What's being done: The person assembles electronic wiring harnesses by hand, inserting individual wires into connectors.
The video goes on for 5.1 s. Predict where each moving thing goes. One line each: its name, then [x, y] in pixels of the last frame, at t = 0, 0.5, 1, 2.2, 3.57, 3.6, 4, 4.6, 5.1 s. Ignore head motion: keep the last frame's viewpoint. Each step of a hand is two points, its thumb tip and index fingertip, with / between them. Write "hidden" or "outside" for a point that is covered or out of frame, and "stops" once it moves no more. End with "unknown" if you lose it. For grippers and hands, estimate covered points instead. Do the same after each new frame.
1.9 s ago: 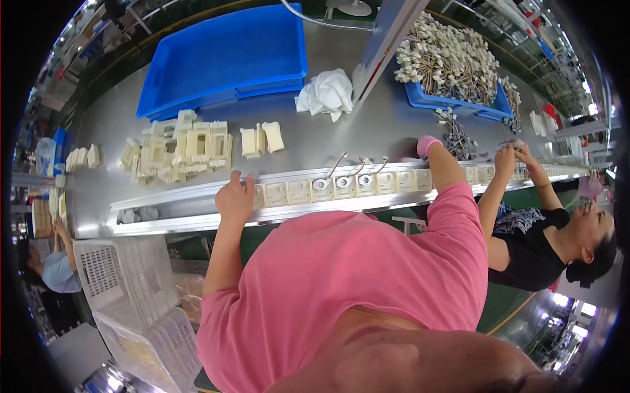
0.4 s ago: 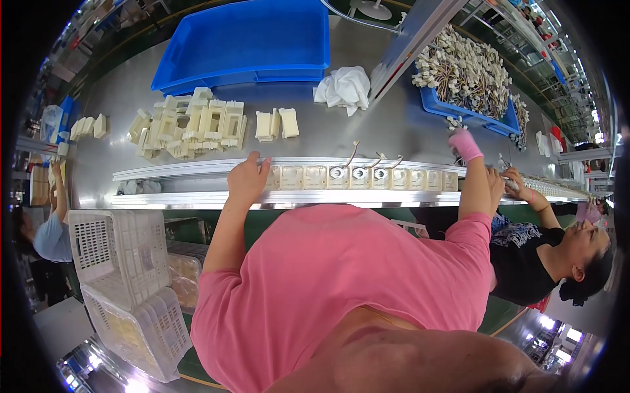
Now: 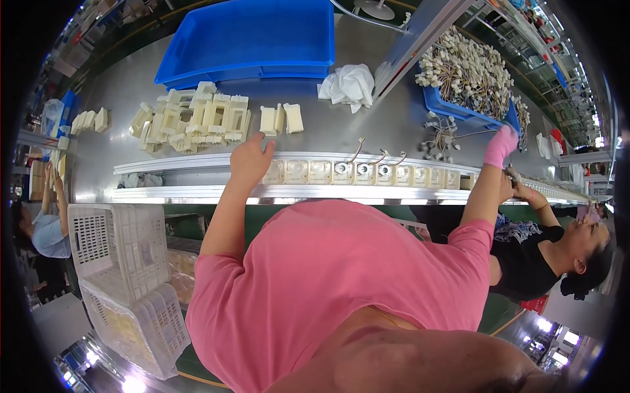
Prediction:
wire harness with round socket and white connector: [492, 131] [489, 94] [382, 96] [325, 145] [326, 155] stops
left hand: [271, 141]/[261, 136] [288, 134]/[281, 124] [328, 127]/[326, 138] [320, 159]/[313, 157] [315, 165]/[316, 156] [315, 165]/[316, 156] [318, 164]/[318, 157] stops
right hand: [505, 125]/[505, 121] [484, 93]/[487, 81] [439, 97]/[434, 73] [328, 167]/[329, 154] [326, 174]/[323, 165] [327, 173]/[323, 164] [332, 160]/[330, 153] [329, 159]/[329, 151] [331, 164]/[328, 155]

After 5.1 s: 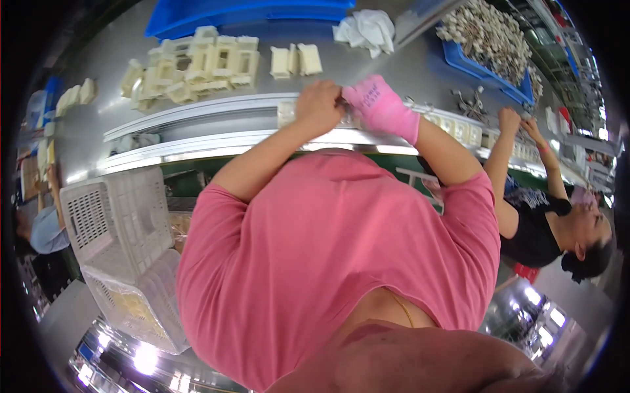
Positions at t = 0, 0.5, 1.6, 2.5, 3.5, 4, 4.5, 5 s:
wire harness with round socket and white connector: [344, 100] [347, 101] [421, 101] stops
wire harness with round socket and white connector: hidden hidden [483, 80] [365, 42] [336, 74] [323, 97] [324, 95] [327, 94]
left hand: [341, 105]/[337, 102] [341, 109]/[344, 102] [319, 98]/[309, 89] [344, 70]/[352, 89] [345, 90]/[337, 93] [341, 110]/[340, 104] stops
right hand: [354, 109]/[351, 99] [358, 113]/[356, 103] [491, 82]/[491, 79] [416, 55]/[416, 41] [355, 108]/[360, 97] [350, 122]/[351, 108] stops

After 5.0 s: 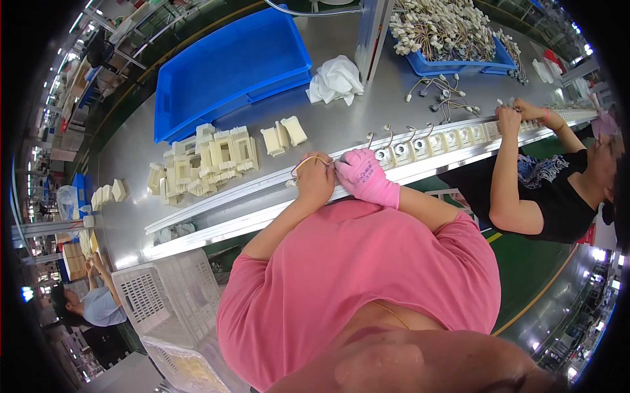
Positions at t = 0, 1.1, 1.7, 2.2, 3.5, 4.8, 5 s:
wire harness with round socket and white connector: [315, 158] [318, 146] [343, 154] [339, 162] [338, 159] [370, 149] [365, 148]
left hand: [331, 165]/[329, 162] [334, 171]/[334, 164] [333, 168]/[332, 165] [334, 165]/[331, 162] [340, 160]/[335, 158] stops
right hand: [341, 175]/[341, 166] [339, 178]/[328, 167] [360, 149]/[352, 132] [346, 167]/[342, 156] [352, 159]/[347, 150] [438, 113]/[438, 114] [440, 106]/[438, 103]

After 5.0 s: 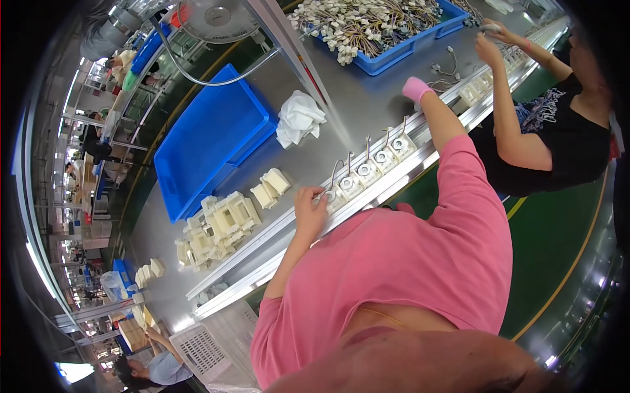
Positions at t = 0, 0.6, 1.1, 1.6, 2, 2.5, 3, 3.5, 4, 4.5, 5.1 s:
wire harness with round socket and white connector: hidden [404, 57] [293, 157] [300, 176] [306, 184] [312, 195] [312, 193] [302, 196] [311, 199] [311, 198] [316, 198]
left hand: [325, 197]/[321, 191] [315, 172]/[312, 160] [317, 164]/[307, 144] [289, 163]/[307, 154] [308, 189]/[307, 194] [316, 207]/[312, 204] [312, 207]/[309, 200] [311, 205]/[309, 197] [312, 202]/[309, 201] [311, 200]/[310, 199] [318, 197]/[317, 196]
right hand: [413, 94]/[411, 92] [403, 57]/[401, 43] [306, 173]/[291, 162] [304, 191]/[297, 175] [317, 199]/[312, 186] [328, 213]/[321, 202] [319, 211]/[321, 205] [311, 204]/[300, 195] [325, 203]/[318, 195] [320, 199]/[316, 191] [326, 196]/[322, 194]

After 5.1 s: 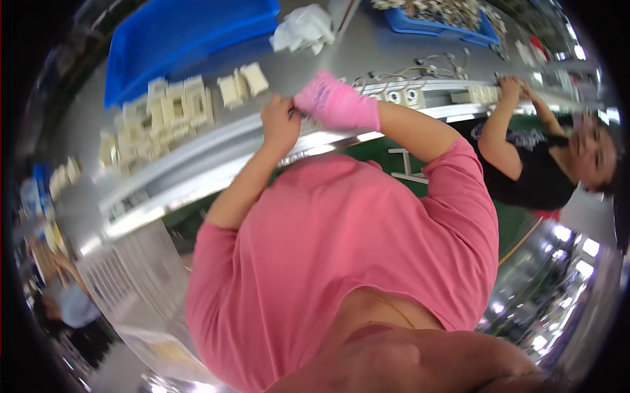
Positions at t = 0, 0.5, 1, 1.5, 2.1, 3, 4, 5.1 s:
wire harness with round socket and white connector: [295, 111] [309, 112] [284, 108] [363, 85] [395, 86] stops
row of cream plastic housings: [362, 104] [362, 104] [359, 107] [410, 99] [434, 99] stops
cream rectangular plastic frame: [197, 102] [197, 102] [197, 102] [197, 102] [197, 102] [198, 100] [195, 93] [211, 98]
cream plastic cover plate: [254, 79] [254, 79] [254, 79] [254, 79] [254, 79] [256, 77] [261, 78] [217, 107]
left hand: [298, 111]/[297, 109] [302, 115]/[302, 110] [282, 108]/[277, 98] [281, 108]/[278, 98] [278, 113]/[274, 101] [209, 103]/[207, 89] [190, 84]/[195, 73] [209, 95]/[220, 88]
right hand: [313, 112]/[309, 107] [320, 109]/[318, 101] [303, 124]/[298, 108] [338, 124]/[347, 121] [333, 121]/[332, 97] [253, 75]/[258, 54] [265, 77]/[271, 58] [211, 104]/[207, 75]

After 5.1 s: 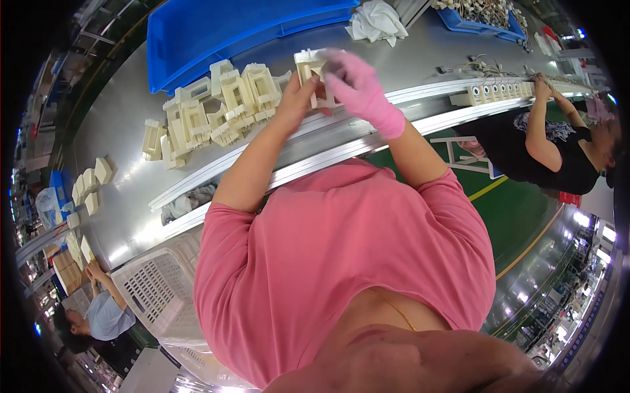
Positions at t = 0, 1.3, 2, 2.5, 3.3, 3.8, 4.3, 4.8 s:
cream rectangular plastic frame: [314, 79] [268, 106] hidden hidden hidden hidden hidden hidden
cream rectangular plastic frame: [260, 86] [266, 56] [306, 62] [317, 78] [272, 112] [272, 112] hidden hidden
cream rectangular plastic frame: [282, 83] [282, 83] [282, 83] [282, 83] [302, 87] [290, 54] [294, 64] [305, 61]
cream plastic cover plate: [332, 86] [341, 58] [314, 72] [342, 82] [344, 66] [338, 63] [319, 83] [311, 74]
left hand: [316, 75]/[319, 70] [260, 55]/[261, 49] [298, 65]/[303, 58] [317, 75]/[321, 69] [299, 92]/[306, 88] [282, 61]/[279, 53] [289, 60]/[296, 60] [294, 62]/[303, 55]
right hand: [329, 82]/[322, 52] [341, 62]/[345, 50] [317, 77]/[322, 51] [338, 76]/[334, 44] [357, 65]/[365, 53] [339, 62]/[345, 51] [326, 78]/[333, 87] [316, 78]/[319, 52]

